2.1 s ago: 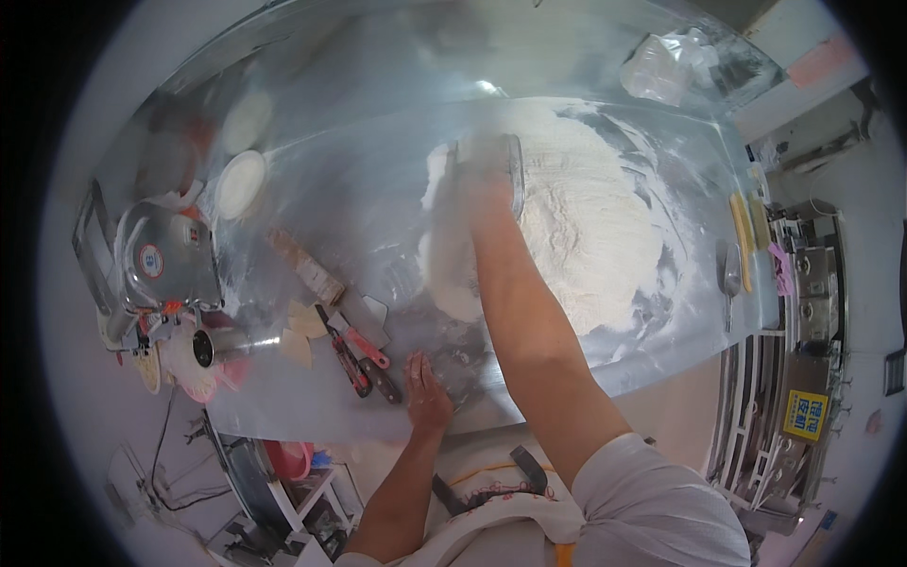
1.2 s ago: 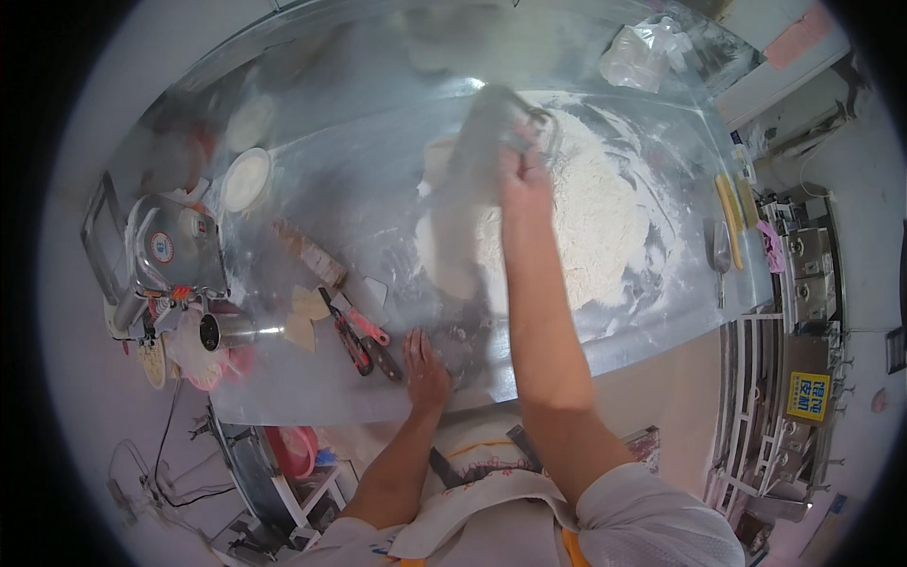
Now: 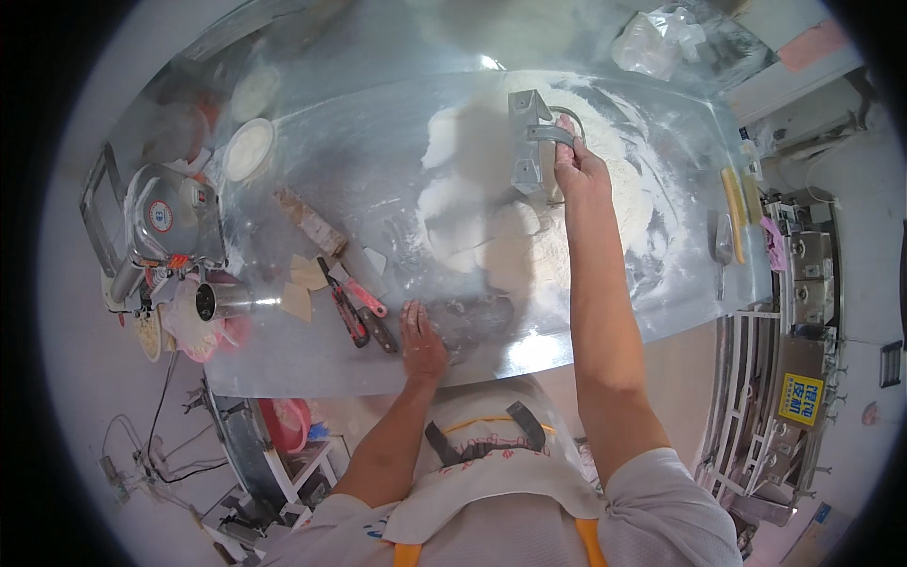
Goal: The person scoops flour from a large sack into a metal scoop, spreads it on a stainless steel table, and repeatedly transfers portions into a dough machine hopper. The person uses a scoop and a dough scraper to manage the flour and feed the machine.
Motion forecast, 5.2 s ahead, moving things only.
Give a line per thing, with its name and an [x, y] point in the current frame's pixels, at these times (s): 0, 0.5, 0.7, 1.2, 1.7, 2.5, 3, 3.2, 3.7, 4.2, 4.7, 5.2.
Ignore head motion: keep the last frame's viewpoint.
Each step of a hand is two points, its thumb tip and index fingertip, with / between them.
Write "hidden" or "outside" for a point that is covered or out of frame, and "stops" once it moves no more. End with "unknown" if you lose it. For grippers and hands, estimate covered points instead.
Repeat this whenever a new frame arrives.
square metal dustpan-style scoop with arched handle: [539, 142] [425, 247] [426, 279] [570, 236] [618, 192] [631, 283] [614, 176] [618, 165] [663, 206] [687, 185] [591, 103] [572, 102]
left hand: [430, 329]/[420, 307] [438, 333]/[424, 309] [441, 344]/[429, 320] [428, 329]/[421, 306] [429, 330]/[420, 306] [453, 283]/[435, 263] stops
right hand: [573, 139]/[561, 128] [430, 243]/[427, 237] [430, 281]/[430, 271] [582, 216]/[579, 217] [617, 159]/[620, 167] [647, 278]/[653, 297] [593, 161]/[615, 175] [584, 153]/[607, 151] [654, 181]/[670, 194] [697, 171]/[703, 187] [579, 99]/[590, 101] [571, 137]/[580, 125]

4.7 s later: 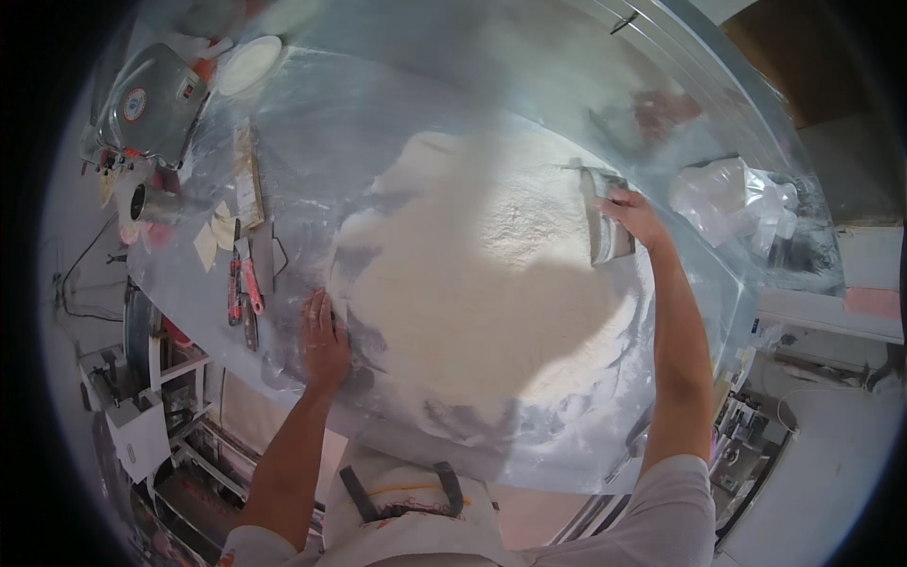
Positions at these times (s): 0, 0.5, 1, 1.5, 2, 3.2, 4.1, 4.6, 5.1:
square metal dustpan-style scoop with arched handle: [608, 217] [572, 213] [604, 260] [625, 373] [573, 300] [644, 286] [566, 438] [583, 424] [589, 393]
left hand: [337, 325]/[326, 296] [339, 322]/[327, 296] [340, 315]/[330, 290] [342, 318]/[328, 292] [342, 318]/[328, 292] [338, 316]/[324, 287] [339, 309]/[326, 286] [341, 310]/[330, 284] [490, 440]/[497, 428]
right hand: [597, 205]/[608, 214] [540, 254]/[563, 245] [574, 294]/[601, 287] [643, 372]/[647, 392] [537, 287]/[565, 297] [610, 293]/[611, 292] [597, 443]/[586, 455] [604, 425]/[603, 434] [577, 401]/[566, 406]

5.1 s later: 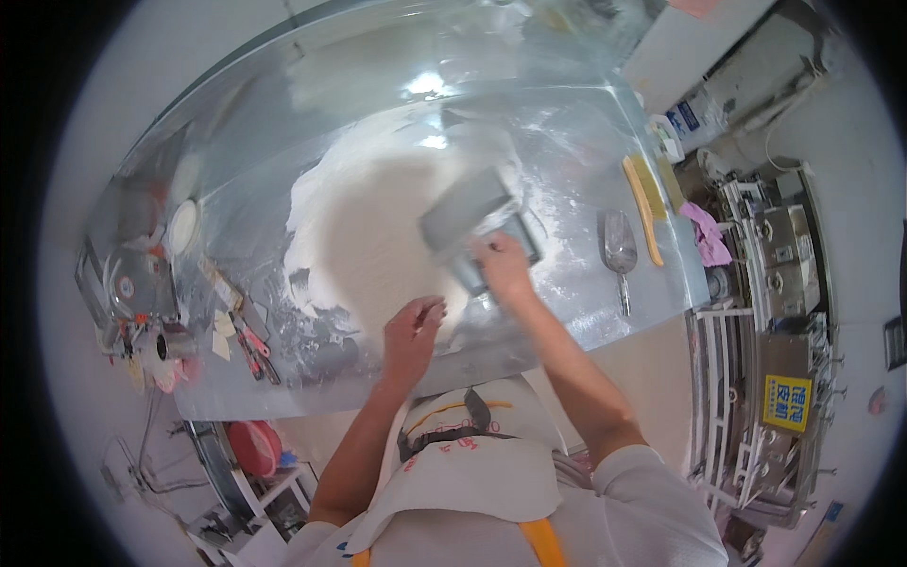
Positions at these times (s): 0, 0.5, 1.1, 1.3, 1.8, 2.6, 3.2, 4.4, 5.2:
square metal dustpan-style scoop with arched handle: [479, 230] [383, 275] [288, 282] [304, 307] [307, 346] [326, 332] [399, 305] [765, 305] [803, 240]
small metal flour scoop with straight handle: [618, 248] [618, 248] [606, 246] [548, 272] [448, 280] [407, 251] [442, 282] [777, 309] [810, 244]
left hand: [424, 310]/[427, 300] [381, 277]/[382, 275] [311, 299]/[310, 294] [295, 320]/[295, 318] [297, 363]/[299, 364] [318, 337]/[322, 348] [389, 305]/[384, 319] [765, 295]/[760, 300] [801, 231]/[800, 234]
right hand: [470, 240]/[477, 255] [514, 242]/[516, 215] [609, 290]/[614, 294] [576, 312]/[579, 319] [462, 303]/[470, 315] [427, 280]/[436, 301] [475, 329]/[474, 349] [779, 348]/[771, 353] [811, 268]/[808, 273]

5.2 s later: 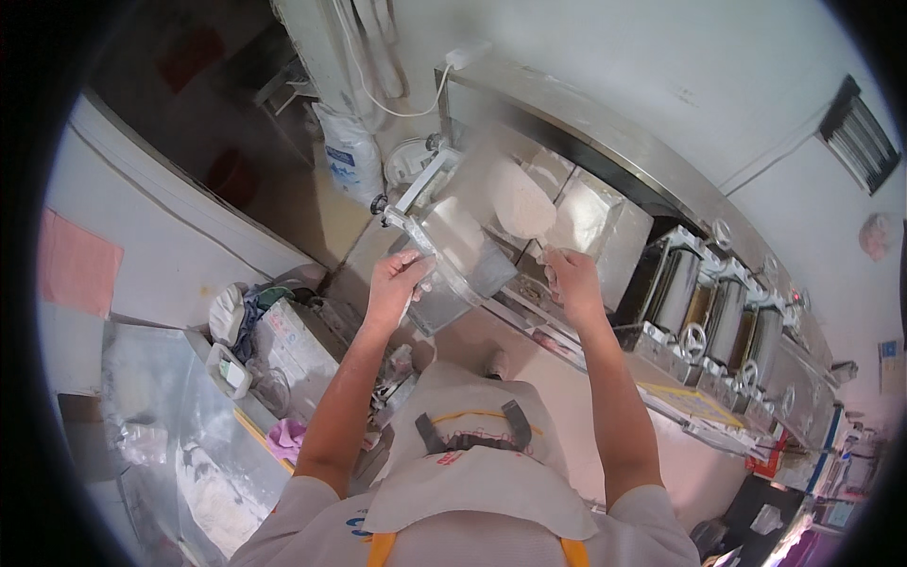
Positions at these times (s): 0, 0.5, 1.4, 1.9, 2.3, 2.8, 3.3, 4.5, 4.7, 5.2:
square metal dustpan-style scoop with arched handle: [452, 265] [457, 201] [447, 175] [460, 156] [452, 152] [335, 365] outside outside outside outside
small metal flour scoop with straight handle: [520, 201] [506, 160] [531, 150] [553, 174] [557, 163] [453, 237] [286, 503] [228, 518] [225, 514] [223, 549]
left hand: [432, 260]/[430, 273] [448, 190]/[445, 202] [471, 166]/[459, 173] [487, 169]/[480, 169] [477, 160]/[474, 162] [325, 371]/[337, 365] outside outside outside outside
right hand: [548, 252]/[546, 268] [521, 185]/[528, 200] [543, 185]/[553, 180] [565, 210]/[573, 203] [580, 208]/[581, 210] [514, 267]/[511, 280] [314, 498]/[325, 501] [235, 517]/[245, 517] [236, 510]/[244, 510] [236, 548]/[245, 550]

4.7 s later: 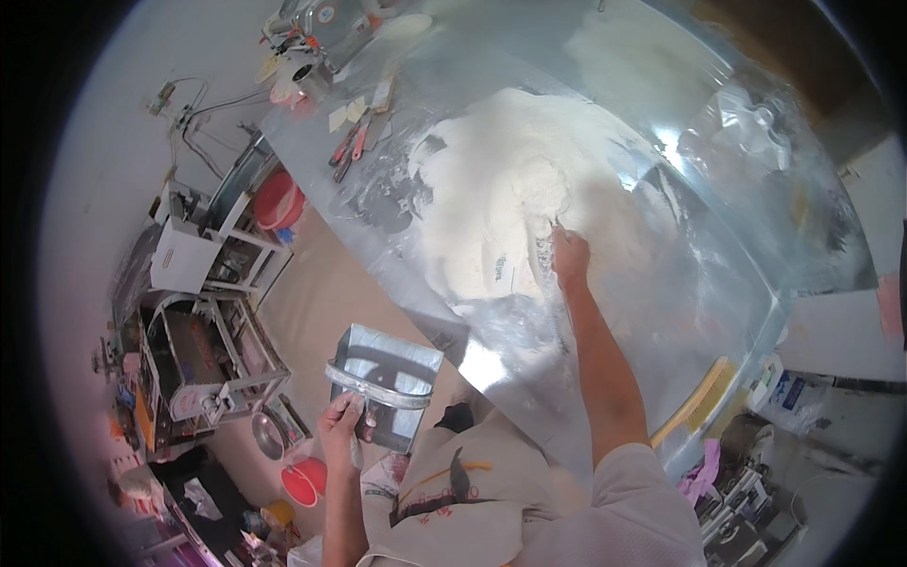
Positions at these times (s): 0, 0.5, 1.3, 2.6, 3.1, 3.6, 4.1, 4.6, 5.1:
square metal dustpan-style scoop with arched handle: [383, 386] [454, 322] [665, 523] [763, 539] [764, 528] [759, 539] outside [464, 563] [345, 507]
small metal flour scoop with straight handle: [543, 191] [555, 243] [695, 520] [752, 556] [755, 555] outside [723, 546] [588, 493] [487, 358]
left hand: [355, 399]/[365, 401] [443, 322]/[448, 332] [667, 517]/[667, 515] [769, 533]/[765, 533] [768, 523]/[765, 524] [762, 534]/[757, 538] outside outside [332, 514]/[338, 514]
right hand: [556, 227]/[553, 241] [569, 293]/[562, 312] [664, 553]/[649, 556] outside outside outside outside [597, 517]/[586, 520] [492, 380]/[482, 390]

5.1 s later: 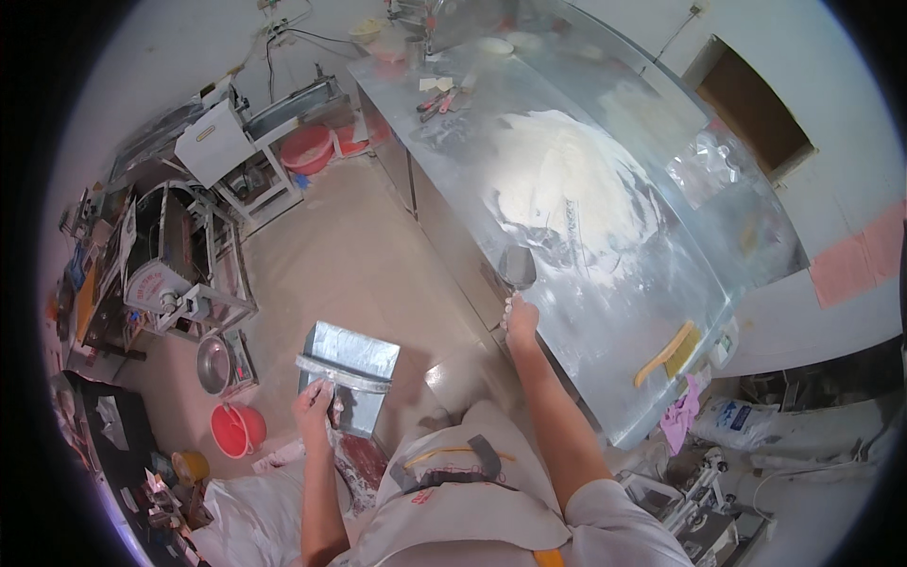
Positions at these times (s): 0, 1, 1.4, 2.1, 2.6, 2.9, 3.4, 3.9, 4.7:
square metal dustpan-style scoop with arched handle: [347, 377] [386, 166] [432, 137] [545, 189] [624, 392] [654, 478] [689, 513] [710, 480] [717, 484]
small metal flour scoop with straight handle: [517, 269] [541, 160] [552, 140] [581, 208] [652, 415] [672, 511] [706, 563] [720, 555] [721, 549]
left hand: [327, 384]/[333, 388] [366, 162]/[370, 165] [424, 132]/[422, 139] [545, 183]/[542, 190] [623, 370]/[625, 376] [661, 466]/[655, 468] [694, 505]/[688, 506] [712, 472]/[710, 475] [718, 476]/[716, 479]
right hand: [516, 290]/[504, 301] [533, 179]/[523, 183] [541, 164]/[530, 170] [555, 236]/[538, 242] [612, 446]/[592, 445] [635, 532]/[620, 528] outside [706, 559]/[695, 558] [707, 545]/[705, 550]

